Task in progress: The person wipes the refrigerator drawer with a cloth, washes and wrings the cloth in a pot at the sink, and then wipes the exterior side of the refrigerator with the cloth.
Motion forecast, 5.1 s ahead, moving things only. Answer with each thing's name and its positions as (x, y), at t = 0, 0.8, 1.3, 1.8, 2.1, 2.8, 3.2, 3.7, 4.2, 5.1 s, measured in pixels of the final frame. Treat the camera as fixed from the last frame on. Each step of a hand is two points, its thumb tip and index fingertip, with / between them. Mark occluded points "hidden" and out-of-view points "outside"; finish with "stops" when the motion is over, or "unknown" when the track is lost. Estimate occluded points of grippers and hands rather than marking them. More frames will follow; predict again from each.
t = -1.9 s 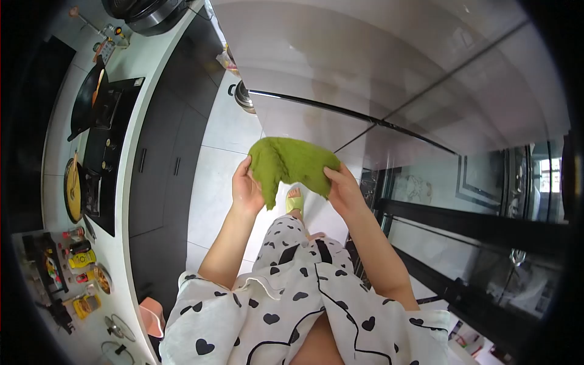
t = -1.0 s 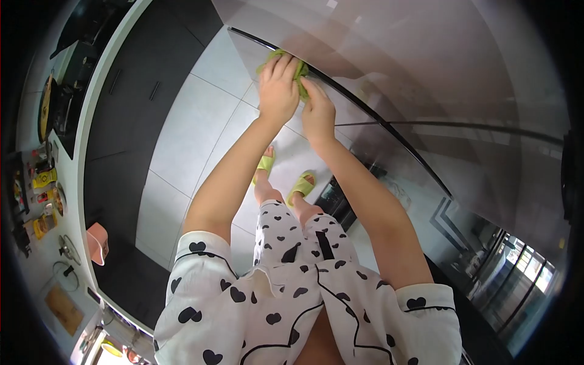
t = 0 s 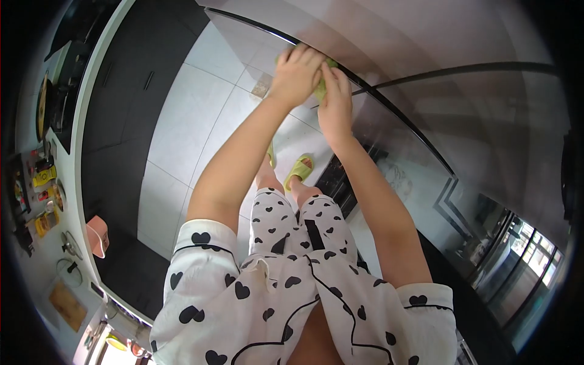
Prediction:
green cloth: (315, 73) (338, 91) (328, 98) (299, 121) (289, 125) (306, 117) (288, 80) (290, 88) (304, 101) (304, 105)
glossy lower refrigerator door: (272, 58) (272, 58) (279, 62) (262, 67) (264, 68) (263, 62) (266, 56) (264, 59) (264, 59) (271, 58)
left hand: (320, 71)/(321, 57) (349, 87)/(344, 79) (340, 98)/(345, 84) (311, 123)/(317, 113) (303, 129)/(309, 117) (294, 104)/(298, 90) (286, 92)/(283, 68) (283, 96)/(289, 79) (300, 118)/(309, 98) (297, 113)/(303, 93)
right hand: (328, 92)/(325, 65) (355, 111)/(357, 86) (342, 121)/(345, 96) (321, 148)/(316, 125) (314, 152)/(309, 131) (334, 126)/(329, 111) (298, 124)/(296, 96) (297, 128)/(301, 98) (309, 139)/(312, 119) (314, 115)/(315, 109)

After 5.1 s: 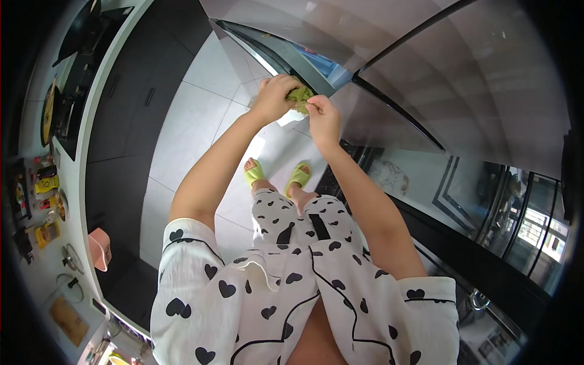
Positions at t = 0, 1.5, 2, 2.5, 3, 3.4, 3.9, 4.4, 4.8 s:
green cloth: (299, 98) (299, 113) (251, 34) (285, 61) (312, 94) (287, 83) (296, 66) (307, 111) (294, 99)
glossy lower refrigerator door: (269, 60) (270, 66) (256, 71) (259, 65) (263, 63) (259, 55) (262, 58) (271, 63) (266, 64)
left hand: (294, 104)/(298, 87) (300, 123)/(302, 108) (249, 42)/(245, 29) (286, 76)/(287, 58) (318, 116)/(323, 97) (282, 94)/(283, 71) (290, 75)/(292, 62) (296, 120)/(301, 110) (283, 110)/(291, 89)
right hand: (308, 105)/(309, 100) (309, 130)/(306, 118) (257, 53)/(254, 41) (294, 80)/(295, 72) (324, 124)/(326, 117) (301, 98)/(296, 87) (299, 81)/(303, 72) (298, 134)/(303, 125) (296, 128)/(299, 114)

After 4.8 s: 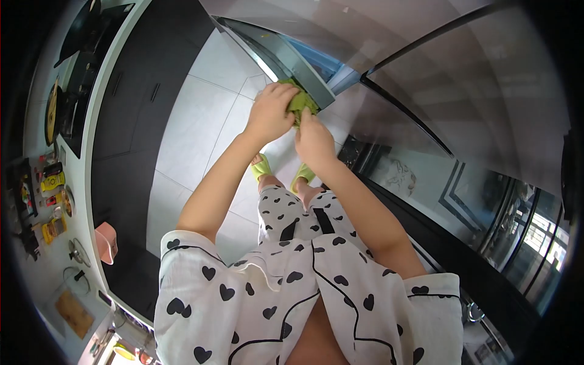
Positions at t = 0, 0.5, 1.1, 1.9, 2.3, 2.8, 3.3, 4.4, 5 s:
green cloth: (299, 101) (322, 101) (305, 102) (361, 94) (370, 93) (369, 94) (364, 110) (358, 127) (415, 133)
glossy lower refrigerator door: (270, 64) (277, 60) (273, 60) (287, 60) stops
glossy lower refrigerator door: (399, 125) (399, 125) (399, 125) (399, 125) (399, 125) (401, 122) (403, 131) (423, 151) (419, 146)
left hand: (288, 112)/(296, 91) (311, 114)/(324, 98) (297, 113)/(297, 94) (348, 108)/(354, 90) (363, 103)/(367, 87) (361, 102)/(366, 88) (352, 126)/(360, 104) (342, 149)/(357, 127) (409, 144)/(422, 132)
right hand: (300, 131)/(305, 116) (326, 124)/(328, 116) (311, 116)/(311, 107) (363, 114)/(367, 102) (366, 106)/(374, 91) (363, 102)/(375, 89) (354, 127)/(366, 110) (354, 151)/(363, 131) (412, 149)/(422, 133)

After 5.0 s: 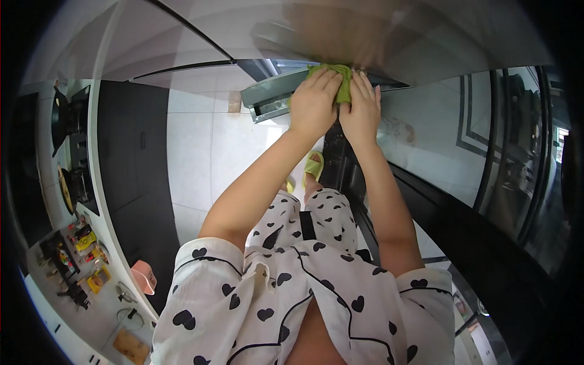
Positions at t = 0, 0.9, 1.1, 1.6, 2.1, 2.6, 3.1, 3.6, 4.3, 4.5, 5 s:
green cloth: (336, 81) (286, 127) (350, 104) (382, 88) (359, 89) (399, 97) (356, 114) (363, 105) (361, 124) (396, 105) (379, 121)
glossy lower refrigerator door: (327, 95) (343, 111) (343, 111) (351, 123) (352, 126) (359, 123) (351, 121) (337, 114) (340, 129) (348, 133) (353, 132)
left hand: (331, 97)/(340, 77) (277, 144)/(276, 114) (335, 147)/(345, 106) (329, 135)/(322, 102) (330, 139)/(322, 108) (327, 135)/(321, 104) (327, 127)/(330, 93) (333, 120)/(338, 90) (341, 162)/(353, 128) (368, 145)/(385, 114) (365, 161)/(377, 139)
right hand: (347, 100)/(350, 77) (302, 123)/(304, 112) (346, 122)/(345, 103) (368, 97)/(383, 86) (366, 104)/(367, 87) (399, 110)/(406, 98) (338, 123)/(337, 104) (345, 115)/(341, 95) (361, 138)/(370, 125) (392, 114)/(404, 108) (378, 133)/(380, 119)

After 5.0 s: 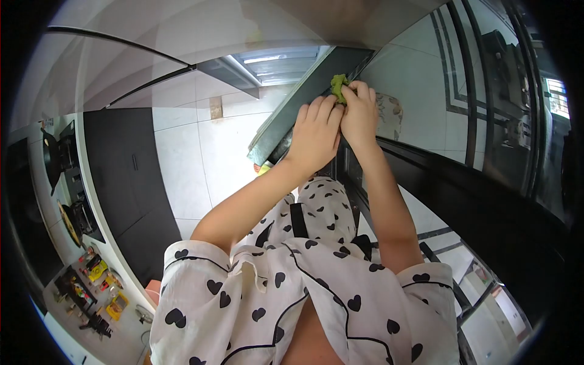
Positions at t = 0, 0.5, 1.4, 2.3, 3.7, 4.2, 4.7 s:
green cloth: (340, 89) (286, 105) (276, 95) (264, 116) (246, 128) (237, 132) (241, 153)
glossy lower refrigerator door: (317, 106) (293, 90) (285, 84) (291, 88) (288, 89) stops
left hand: (335, 132)/(341, 106) (288, 136)/(285, 113) (278, 126)/(267, 95) (282, 135)/(270, 108) (247, 145)/(243, 135) (236, 141)/(226, 135) (231, 166)/(225, 160)
right hand: (344, 102)/(343, 88) (297, 116)/(286, 101) (288, 94)/(284, 84) (278, 109)/(275, 99) (254, 132)/(249, 122) (248, 134)/(237, 121) (259, 154)/(256, 136)

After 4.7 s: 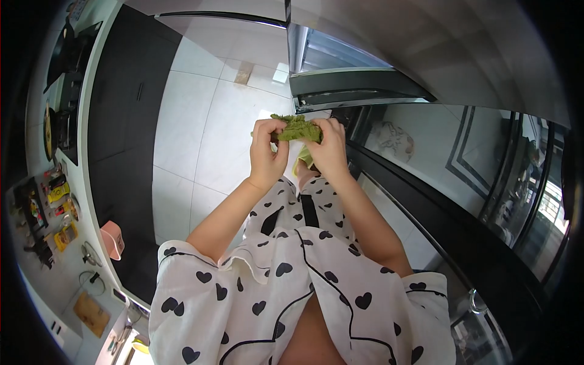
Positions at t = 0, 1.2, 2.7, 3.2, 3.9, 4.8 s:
green cloth: (296, 130) (300, 102) (302, 105) (289, 126) (293, 92) (279, 126)
glossy lower refrigerator door: (363, 95) (364, 89) (364, 91) (364, 91) (364, 81) (363, 91)
left hand: (282, 138)/(283, 130) (294, 121)/(293, 100) (295, 116)/(295, 97) (284, 143)/(281, 128) (294, 114)/(295, 96) (273, 141)/(275, 134)
right hand: (308, 138)/(314, 120) (311, 108)/(309, 91) (313, 113)/(311, 103) (303, 137)/(301, 130) (306, 101)/(305, 89) (298, 139)/(291, 133)

